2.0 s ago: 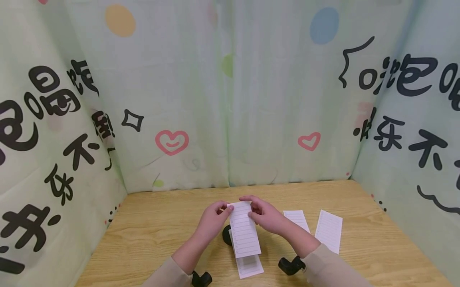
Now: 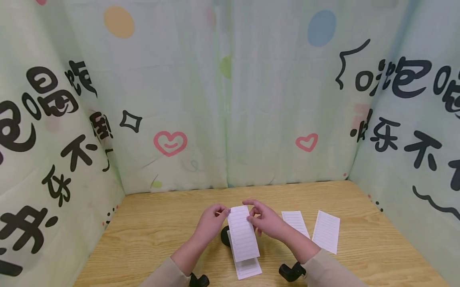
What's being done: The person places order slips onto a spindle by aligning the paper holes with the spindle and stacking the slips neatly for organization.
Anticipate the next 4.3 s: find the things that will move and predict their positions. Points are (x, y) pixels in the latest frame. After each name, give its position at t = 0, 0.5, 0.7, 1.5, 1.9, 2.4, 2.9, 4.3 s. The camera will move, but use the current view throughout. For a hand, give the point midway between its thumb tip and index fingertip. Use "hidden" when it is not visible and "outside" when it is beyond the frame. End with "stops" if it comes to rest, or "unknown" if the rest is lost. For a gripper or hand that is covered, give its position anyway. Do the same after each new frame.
white lined order slip: (244, 233) (245, 239) (245, 242) (245, 250) stops
left hand: (236, 209) (237, 215) (237, 219) (236, 226) (235, 229) stops
right hand: (250, 209) (251, 215) (251, 218) (250, 226) (251, 228) (253, 229) (270, 223) (302, 218)

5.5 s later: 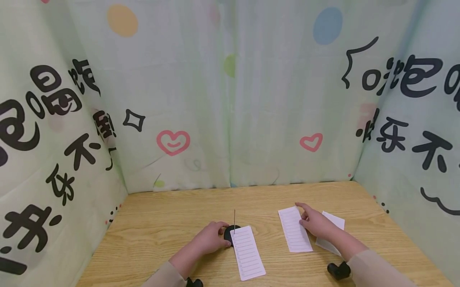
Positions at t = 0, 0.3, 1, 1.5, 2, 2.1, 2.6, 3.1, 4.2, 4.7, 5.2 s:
white lined order slip: (295, 230) (292, 230) (283, 231) (277, 231) (269, 226) (267, 226) (258, 225) (253, 227) (248, 229) stops
left hand: (237, 233) (237, 233) (236, 232) (236, 232) (236, 232) (236, 232) (236, 231) (234, 212) (241, 208) stops
right hand: (302, 211) (299, 210) (291, 211) (285, 209) (278, 205) (276, 204) (269, 204) (263, 206) (258, 207) stops

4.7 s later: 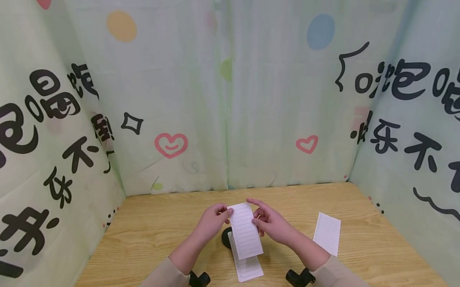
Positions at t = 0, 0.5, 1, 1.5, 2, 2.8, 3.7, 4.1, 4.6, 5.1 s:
white lined order slip: (245, 230) (245, 231) (245, 233) (246, 237) (245, 243) (246, 252) stops
left hand: (239, 210) (239, 210) (238, 209) (238, 213) (236, 220) (236, 227) (235, 231) stops
right hand: (255, 208) (254, 209) (254, 210) (254, 213) (253, 219) (252, 228) (253, 231) (267, 227) (295, 223) (330, 219)

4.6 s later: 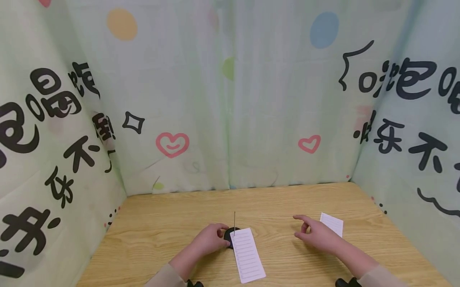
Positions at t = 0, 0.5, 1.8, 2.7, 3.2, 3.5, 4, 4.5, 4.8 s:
white lined order slip: (333, 226) (329, 234) (329, 234) (332, 233) (330, 234) (325, 229) (312, 225) (289, 226) (278, 227)
right hand: (298, 223) (333, 220) (336, 224) (335, 224) (339, 219) (336, 213) (321, 209) (297, 207) (286, 207)

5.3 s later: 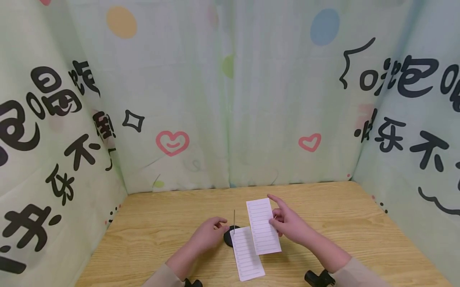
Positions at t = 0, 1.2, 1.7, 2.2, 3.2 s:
white lined order slip: (264, 226) (248, 229) (247, 230) (246, 229) (248, 235)
left hand: (235, 222) (242, 208) (242, 208) (242, 208) (239, 214)
right hand: (273, 206) (256, 208) (256, 208) (256, 208) (255, 213)

